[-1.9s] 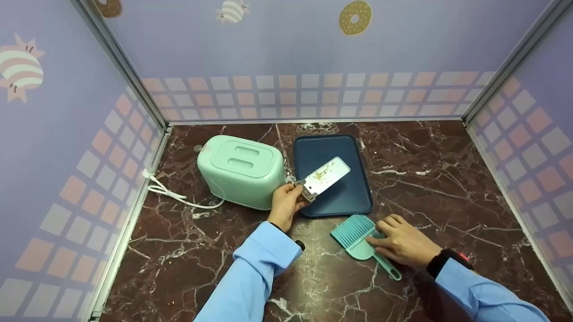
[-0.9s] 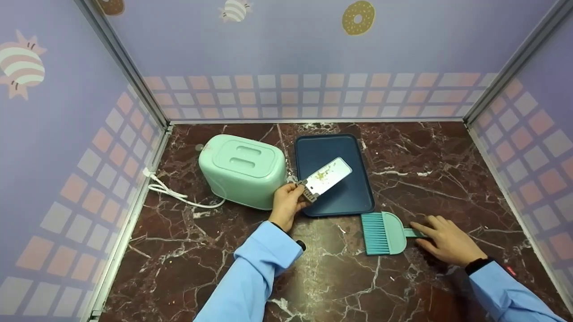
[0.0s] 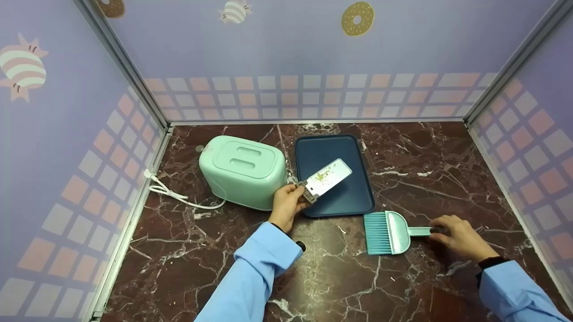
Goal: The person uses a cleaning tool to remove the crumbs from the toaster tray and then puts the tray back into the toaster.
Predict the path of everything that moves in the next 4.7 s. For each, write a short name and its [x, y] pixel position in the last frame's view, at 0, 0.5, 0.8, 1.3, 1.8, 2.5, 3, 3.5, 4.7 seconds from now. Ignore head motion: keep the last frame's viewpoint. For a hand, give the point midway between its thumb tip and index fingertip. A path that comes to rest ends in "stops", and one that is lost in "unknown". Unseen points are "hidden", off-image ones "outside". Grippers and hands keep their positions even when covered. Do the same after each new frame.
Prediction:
metal toaster crumb tray: [327, 179] [327, 179] [327, 179] [326, 180] [326, 180] [327, 180] [326, 181] [327, 181] [335, 189]
teal hand brush: [395, 233] [396, 225] [392, 223] [383, 223] [381, 225] [382, 226] [390, 219] [405, 191] [336, 158]
right hand: [425, 228] [427, 204] [416, 196] [387, 199] [380, 206] [380, 208] [391, 200] [412, 173] [347, 140]

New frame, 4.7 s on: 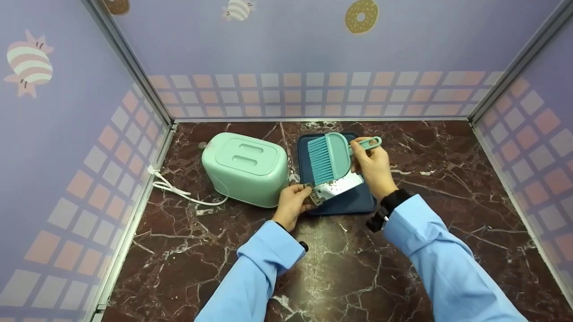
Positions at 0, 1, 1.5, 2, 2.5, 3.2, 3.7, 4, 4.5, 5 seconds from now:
teal hand brush: [338, 156] [344, 160] [358, 156] [365, 152] [368, 148] [353, 143] [334, 156] [331, 164] [340, 164] [356, 162]
right hand: [349, 138] [353, 146] [365, 141] [374, 138] [378, 135] [367, 130] [347, 140] [343, 147] [350, 148] [366, 147]

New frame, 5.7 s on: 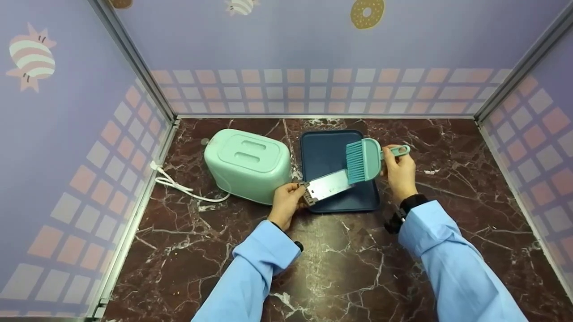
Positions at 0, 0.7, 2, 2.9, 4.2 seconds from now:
metal toaster crumb tray: [329, 185] [329, 186] [312, 193] [327, 186] [326, 185]
teal hand brush: [371, 158] [365, 153] [339, 171] [361, 168] [376, 159]
right hand: [381, 144] [378, 140] [350, 155] [372, 152] [387, 145]

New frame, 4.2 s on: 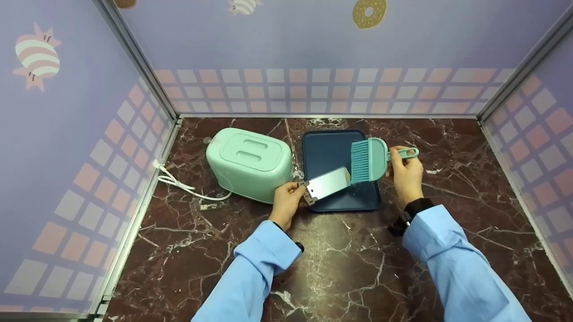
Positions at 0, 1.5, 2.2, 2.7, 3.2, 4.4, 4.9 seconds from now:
teal hand brush: [377, 158] [376, 161] [380, 166] [384, 161] [378, 156] [336, 163] [346, 162]
right hand: [388, 145] [383, 152] [390, 154] [397, 151] [390, 147] [346, 151] [355, 151]

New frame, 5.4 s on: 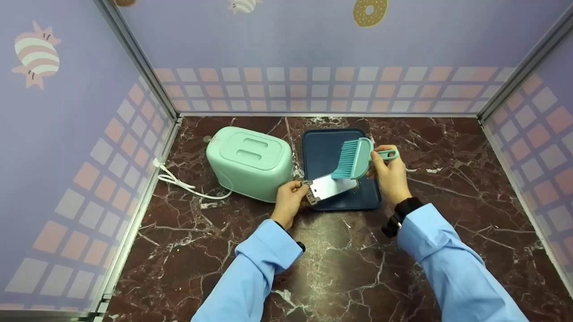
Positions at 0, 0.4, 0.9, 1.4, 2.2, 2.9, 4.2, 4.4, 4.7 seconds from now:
teal hand brush: [360, 157] [371, 156] [379, 155] [369, 151] [340, 159] [340, 166] [373, 161] [375, 161] [377, 161]
right hand: [370, 148] [380, 147] [389, 145] [381, 143] [351, 149] [350, 154] [381, 150] [384, 150] [387, 149]

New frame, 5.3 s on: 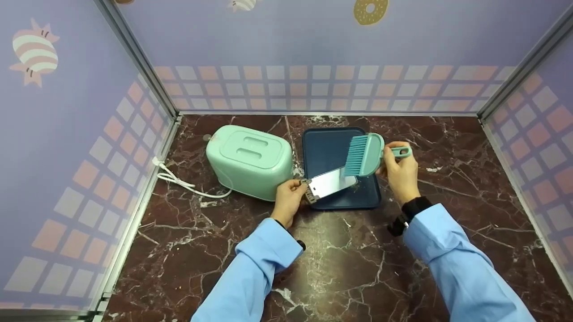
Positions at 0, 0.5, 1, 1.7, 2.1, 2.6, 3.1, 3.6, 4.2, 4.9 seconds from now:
metal toaster crumb tray: [329, 183] [332, 186] [329, 193] [316, 188] [322, 186] [327, 184] stops
teal hand brush: [372, 155] [349, 158] [336, 167] [346, 171] [354, 169] [363, 167] [368, 165] [375, 165] [380, 163] [378, 151]
right hand: [382, 144] [361, 146] [348, 153] [355, 155] [363, 154] [372, 151] [377, 151] [383, 149] [389, 147] [391, 141]

